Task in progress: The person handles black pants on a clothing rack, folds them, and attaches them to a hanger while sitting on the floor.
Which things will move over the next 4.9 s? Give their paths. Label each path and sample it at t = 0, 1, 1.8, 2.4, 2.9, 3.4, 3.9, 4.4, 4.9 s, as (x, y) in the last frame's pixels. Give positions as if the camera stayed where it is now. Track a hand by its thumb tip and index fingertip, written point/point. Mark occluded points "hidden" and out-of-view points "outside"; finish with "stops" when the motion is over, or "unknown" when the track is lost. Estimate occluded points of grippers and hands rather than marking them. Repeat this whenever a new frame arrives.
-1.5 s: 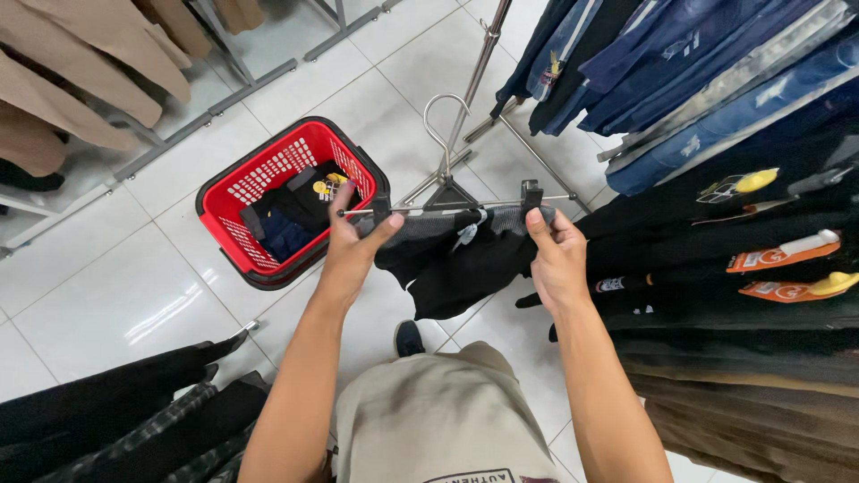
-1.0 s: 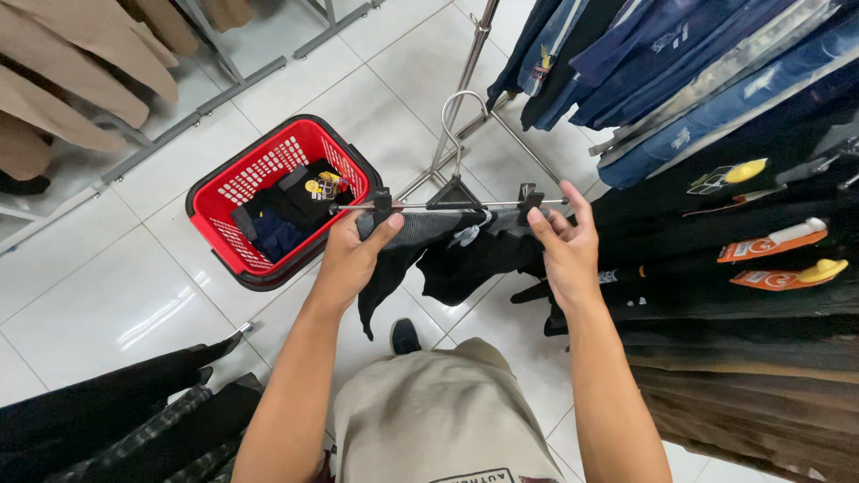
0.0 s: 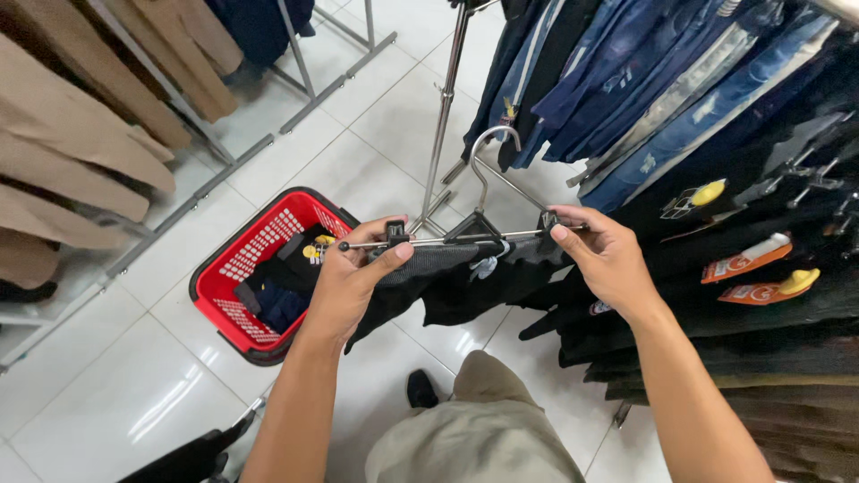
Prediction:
black pants with grey waistband: (450, 279) (541, 77) (528, 79) (519, 78) (499, 91) (499, 91) (499, 91) (461, 188) (465, 203)
metal and black clip hanger: (474, 231) outside outside outside outside outside hidden hidden hidden
left hand: (412, 247)/(409, 221) outside outside outside (456, 117)/(446, 114) (400, 373)/(397, 380) (387, 352)/(385, 356) (443, 228)/(440, 226) (438, 255)/(438, 258)
right hand: (556, 228)/(554, 206) (840, 107)/outside (847, 99)/outside (845, 98)/outside outside (558, 240)/(552, 223) (494, 374)/(494, 371) (474, 326)/(476, 325) (475, 248)/(468, 247)

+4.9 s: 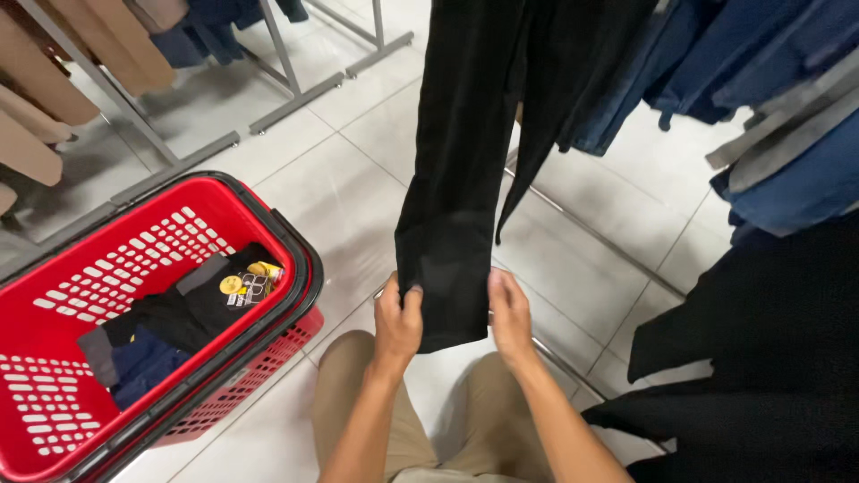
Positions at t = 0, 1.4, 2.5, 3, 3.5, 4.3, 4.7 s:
black pants with grey waistband: (472, 141) (507, 82) (507, 62) outside (515, 1) outside outside
left hand: (415, 282)/(416, 290) (425, 226)/(419, 251) (406, 156)/(407, 186) (435, 73)/(427, 89) (405, 75)/(406, 102) outside/(412, 21) outside
right hand: (498, 275)/(485, 275) (518, 234)/(511, 259) (549, 157)/(536, 192) (558, 57)/(544, 87) (591, 72)/(566, 120) outside/(605, 41) outside

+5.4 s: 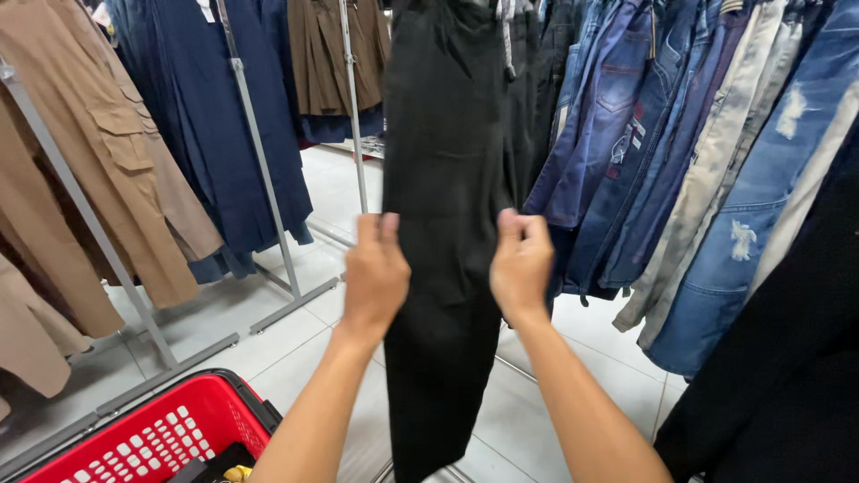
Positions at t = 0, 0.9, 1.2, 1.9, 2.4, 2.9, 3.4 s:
black pants with grey waistband: (454, 195) (443, 289) (446, 315) (427, 301) (424, 331) (483, 344) (475, 348)
left hand: (382, 218)/(380, 226) (399, 421)/(396, 429) (393, 465)/(392, 472) (488, 363)/(477, 358) (443, 423)/(451, 422) (457, 443)/(463, 464) (439, 450)/(443, 474)
right hand: (528, 208)/(522, 225) (450, 425)/(448, 424) (447, 461)/(445, 461) outside (517, 453)/(513, 443) (514, 450)/(504, 465) (521, 460)/outside

